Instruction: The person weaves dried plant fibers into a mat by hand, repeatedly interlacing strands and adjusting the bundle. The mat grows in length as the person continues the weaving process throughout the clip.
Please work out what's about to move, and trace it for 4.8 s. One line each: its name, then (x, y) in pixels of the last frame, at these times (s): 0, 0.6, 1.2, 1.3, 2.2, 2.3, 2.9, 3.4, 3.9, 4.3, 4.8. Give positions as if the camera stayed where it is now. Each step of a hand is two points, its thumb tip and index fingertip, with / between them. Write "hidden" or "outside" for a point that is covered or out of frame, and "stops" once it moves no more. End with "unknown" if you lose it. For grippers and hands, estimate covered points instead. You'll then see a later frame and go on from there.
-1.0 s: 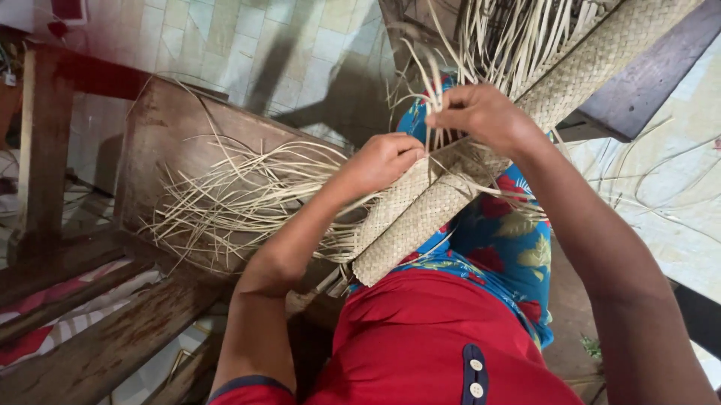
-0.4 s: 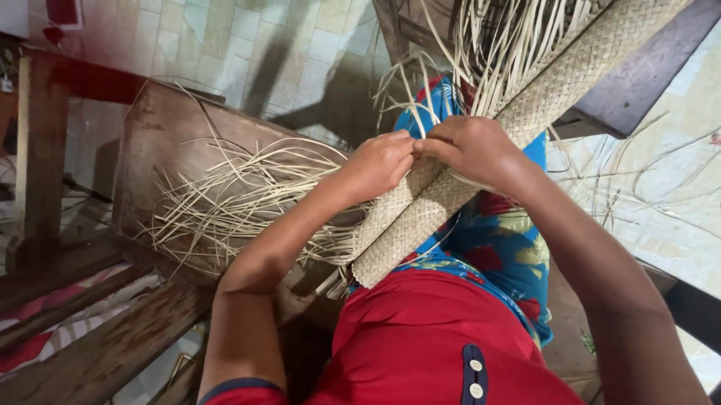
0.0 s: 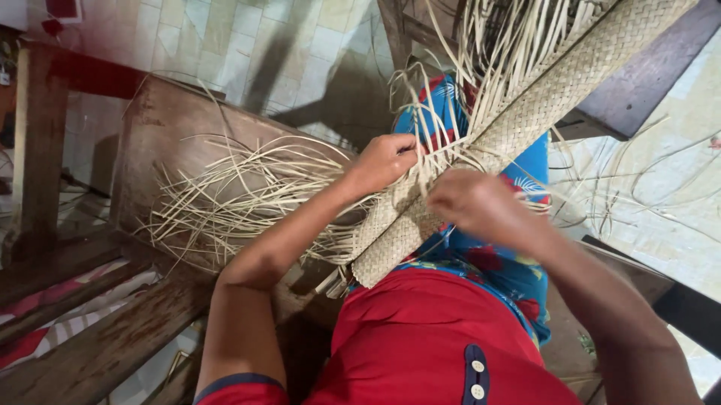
left hand: (419, 155)/(414, 161) (438, 166)/(436, 165) (443, 157)/(440, 148) (436, 159)/(436, 154) (452, 159)/(445, 163) (448, 157)/(440, 158) (452, 148)/(443, 150) (460, 151)/(451, 154) (465, 140)/(455, 141) (469, 140)/(447, 155) (464, 146)/(442, 152)
right hand: (424, 213)/(428, 207) (449, 137)/(444, 151) (474, 151)/(472, 148) (438, 178)/(460, 169) (458, 160)/(477, 165) (457, 175)/(480, 167) (461, 124)/(488, 126) (470, 158)/(495, 155) (481, 120)/(511, 121) (486, 150)/(511, 146) (488, 98)/(506, 100)

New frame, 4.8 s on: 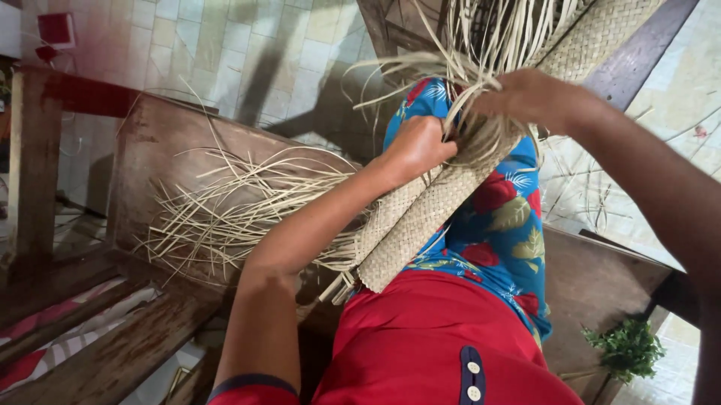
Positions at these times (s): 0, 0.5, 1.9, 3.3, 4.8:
left hand: (451, 146)/(430, 153) (455, 130)/(467, 131) outside/(404, 18) (467, 132)/(464, 122) (401, 141)/(401, 123)
right hand: (469, 97)/(488, 99) (486, 112)/(503, 117) (550, 279)/(560, 268) (476, 128)/(475, 124) (466, 128)/(466, 124)

